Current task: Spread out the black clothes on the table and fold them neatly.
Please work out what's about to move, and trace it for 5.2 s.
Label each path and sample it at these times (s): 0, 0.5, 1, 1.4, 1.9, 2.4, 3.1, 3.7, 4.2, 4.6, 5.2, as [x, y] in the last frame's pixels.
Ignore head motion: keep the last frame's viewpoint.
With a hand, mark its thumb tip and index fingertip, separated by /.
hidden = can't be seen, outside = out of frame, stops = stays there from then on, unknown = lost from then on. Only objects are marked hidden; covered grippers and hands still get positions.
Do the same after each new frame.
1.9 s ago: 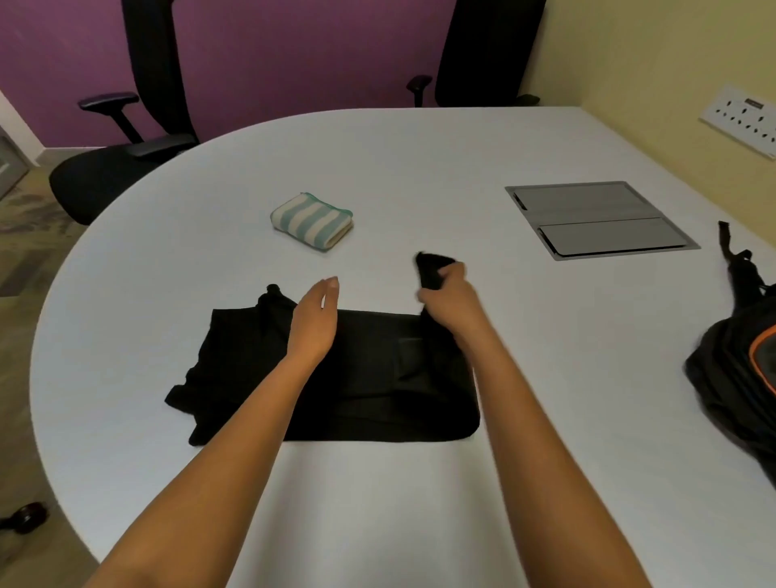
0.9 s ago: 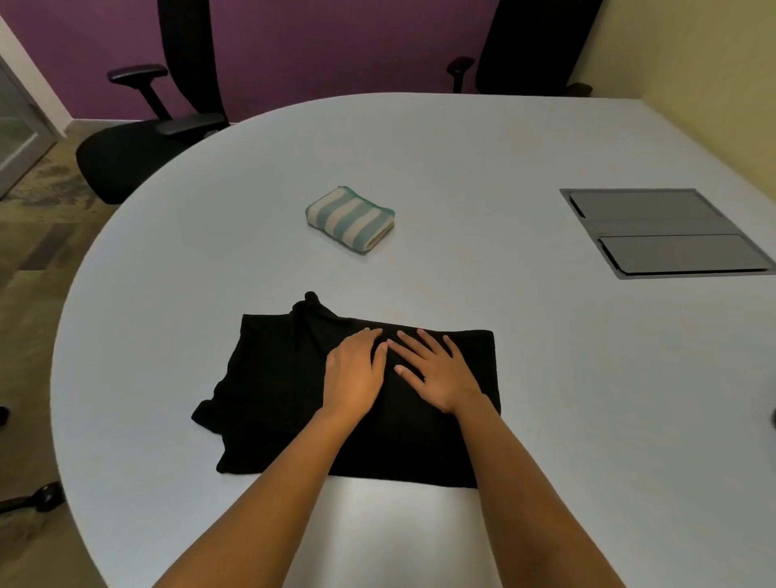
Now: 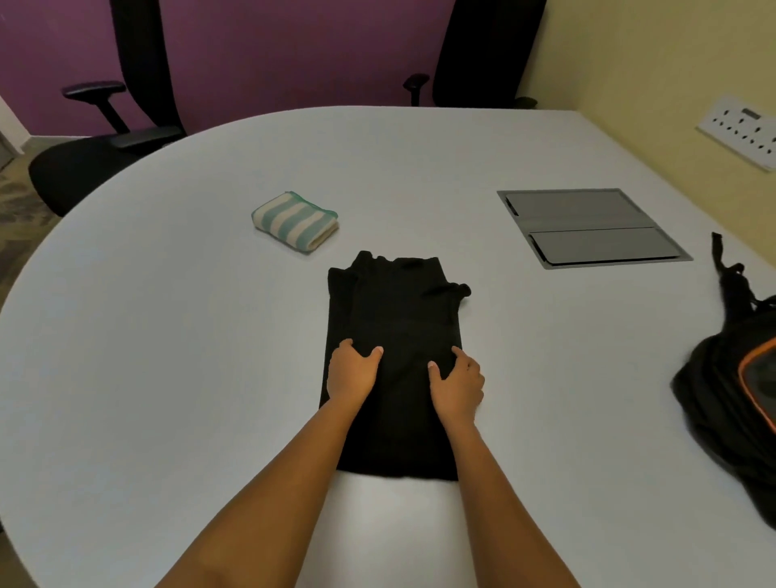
black garment: [395, 360] [401, 362] [400, 364] [399, 362] [396, 363] [397, 362] [395, 363] [395, 364] [398, 367] [402, 346] [397, 329]
left hand: [380, 344]/[348, 337] [396, 337]/[365, 331] [404, 345]/[394, 340] [374, 332]/[370, 311] [361, 337]/[350, 313] [369, 357]/[354, 332] [368, 356]/[352, 331] [375, 356]/[350, 330] [383, 327]/[390, 337] [385, 275]/[375, 269] [368, 252]/[356, 235]
right hand: [434, 360]/[457, 347] [439, 342]/[464, 333] [436, 343]/[471, 330] [424, 354]/[460, 338] [421, 350]/[421, 334] [400, 360]/[424, 331] [416, 348]/[430, 333] [399, 361]/[425, 333] [410, 334]/[414, 318] [425, 271]/[427, 263] [420, 258]/[440, 243]

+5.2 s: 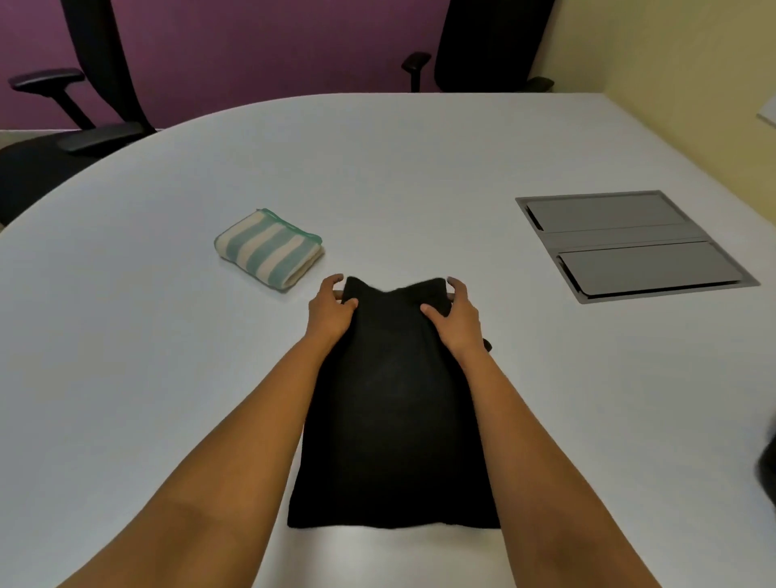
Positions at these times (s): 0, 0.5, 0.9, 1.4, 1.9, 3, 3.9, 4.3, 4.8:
black garment: [394, 400] [397, 399] [396, 399] [395, 398] [401, 396] [391, 407] [406, 552] [412, 487] [393, 448]
left hand: [356, 297]/[340, 273] [378, 349]/[368, 315] [429, 351]/[417, 324] [457, 325]/[436, 322] [441, 311]/[432, 318] [400, 483]/[386, 410] [380, 580]/[382, 562] [394, 423]/[392, 436] [367, 376]/[364, 382]
right hand: [423, 302]/[447, 279] [417, 347]/[423, 320] [472, 354]/[493, 341] [465, 347]/[473, 334] [451, 335]/[450, 327] [411, 477]/[402, 422] outside [447, 429]/[448, 415] [421, 368]/[420, 363]

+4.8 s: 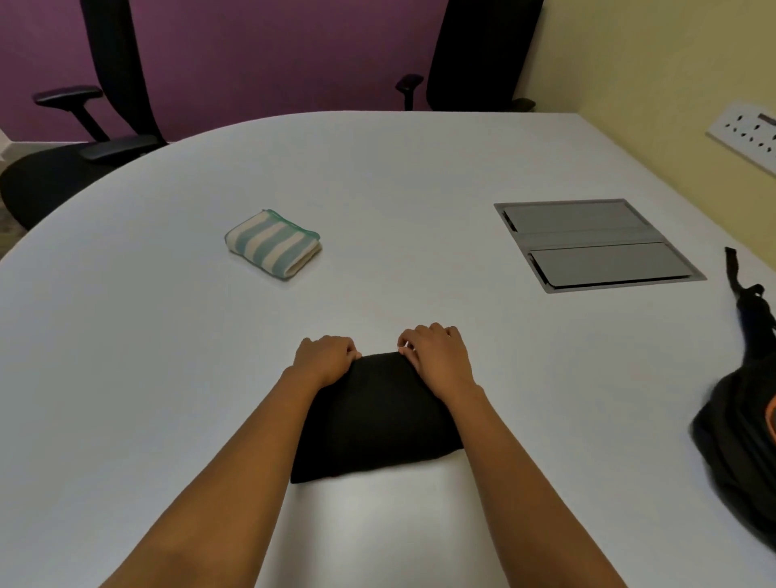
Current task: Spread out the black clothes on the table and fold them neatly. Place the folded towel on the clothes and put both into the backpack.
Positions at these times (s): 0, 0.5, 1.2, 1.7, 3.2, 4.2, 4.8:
black garment: [378, 415] [381, 414] [379, 392] [377, 380] stops
teal and white striped towel: [273, 244] [273, 244] [273, 244] [273, 244] [272, 245] [314, 229] [379, 320]
left hand: [356, 349]/[354, 356] [380, 388]/[373, 361] [384, 357]/[372, 328] [371, 369]/[361, 337] [270, 241]/[259, 233] [277, 201]/[271, 196] [351, 298]/[342, 275]
right hand: [403, 341]/[402, 339] [397, 381]/[392, 372] [400, 374]/[422, 364] [384, 362]/[396, 337] [296, 234]/[316, 225] [313, 214]/[318, 224] [394, 302]/[402, 311]

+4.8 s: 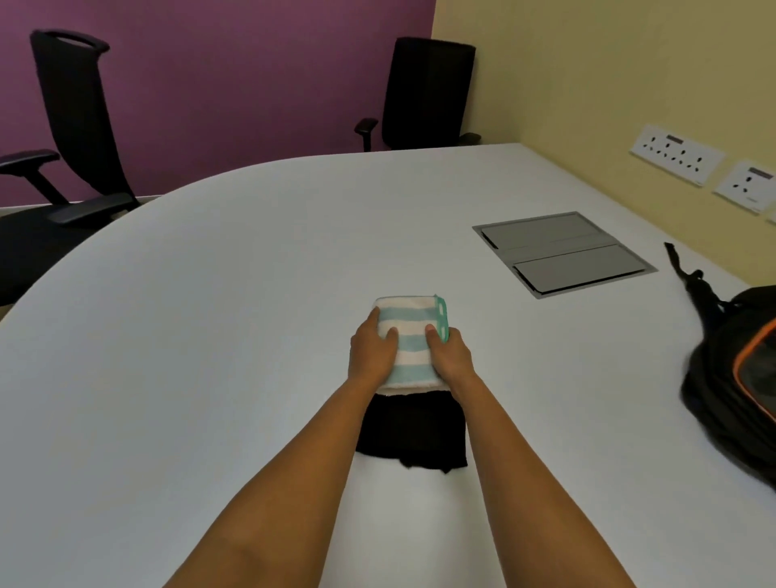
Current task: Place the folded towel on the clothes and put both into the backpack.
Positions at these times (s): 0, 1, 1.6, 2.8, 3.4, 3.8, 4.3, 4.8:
teal and white striped towel: [410, 343] [410, 363] stops
black and orange backpack: [742, 370] [742, 370] [742, 370] outside [754, 407] [655, 395] [609, 362] [598, 361]
left hand: [391, 325]/[375, 305] [417, 360]/[406, 331] [592, 294]/[569, 278] [732, 374]/[709, 348] [644, 392]/[622, 375] [571, 408]/[545, 386] [546, 383]/[523, 352] [633, 372]/[615, 344]
right hand: [428, 323]/[431, 332] [436, 363]/[444, 337] [607, 318]/[616, 297] outside outside [694, 448]/[720, 403] [661, 394]/[665, 365] [696, 353]/[700, 343]

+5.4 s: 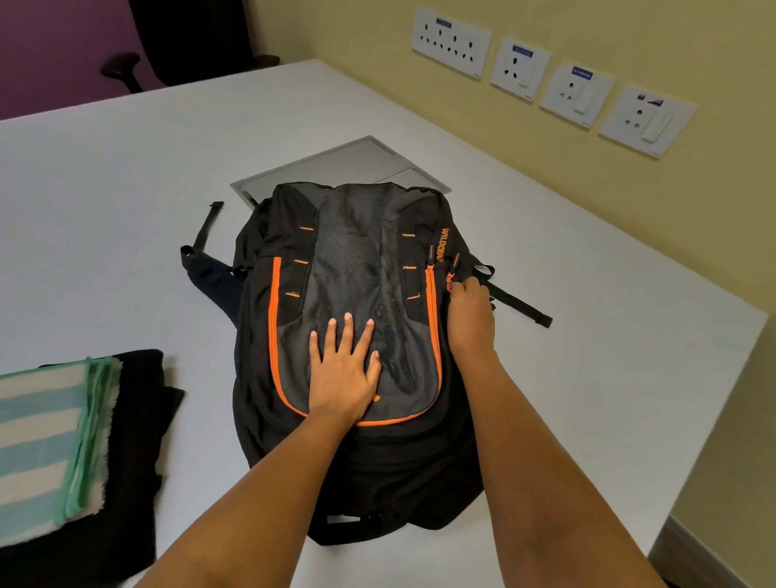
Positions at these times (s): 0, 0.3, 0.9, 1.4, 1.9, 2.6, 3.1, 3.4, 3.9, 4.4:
black and orange backpack: [355, 333] [355, 333] [354, 335] [356, 335] [355, 340] [357, 336] [367, 338] [355, 349] [357, 364] [350, 372]
left hand: [376, 352]/[368, 317] [425, 322]/[419, 285] [435, 309]/[442, 275] [440, 296]/[443, 275] [452, 290]/[417, 300] [448, 283]/[438, 282] [462, 306]/[436, 285] [444, 379]/[430, 388] [432, 356]/[426, 365] [388, 424]/[374, 448]
right hand: [461, 296]/[459, 281] [458, 293]/[457, 287] [462, 293]/[459, 286] [465, 309]/[464, 304] [471, 308]/[465, 299] [471, 313]/[467, 306] [481, 389]/[477, 380] [466, 399]/[463, 387] [392, 458]/[392, 438] [406, 437]/[405, 426]

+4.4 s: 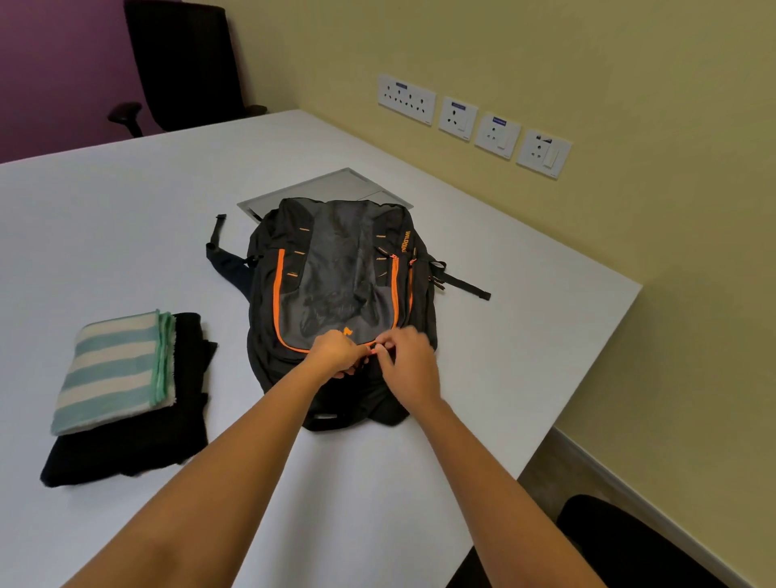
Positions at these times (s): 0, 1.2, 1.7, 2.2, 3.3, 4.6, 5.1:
black garment: [136, 418] [136, 418] [136, 418] [136, 418] [136, 418] [176, 420] [166, 419]
teal and white striped towel: [116, 369] [116, 369] [116, 369] [116, 369] [116, 369] [141, 369] [131, 368]
left hand: [368, 345]/[359, 363] [228, 320]/[227, 332] [231, 271]/[228, 280] [235, 268]/[240, 279] [229, 366]/[230, 343] [112, 368]/[97, 338] [99, 373]/[92, 342]
right hand: [379, 346]/[379, 343] [308, 333]/[308, 335] [317, 319]/[313, 319] [317, 311]/[313, 313] [251, 384]/[274, 352] [109, 360]/[188, 365] [115, 366]/[142, 352]

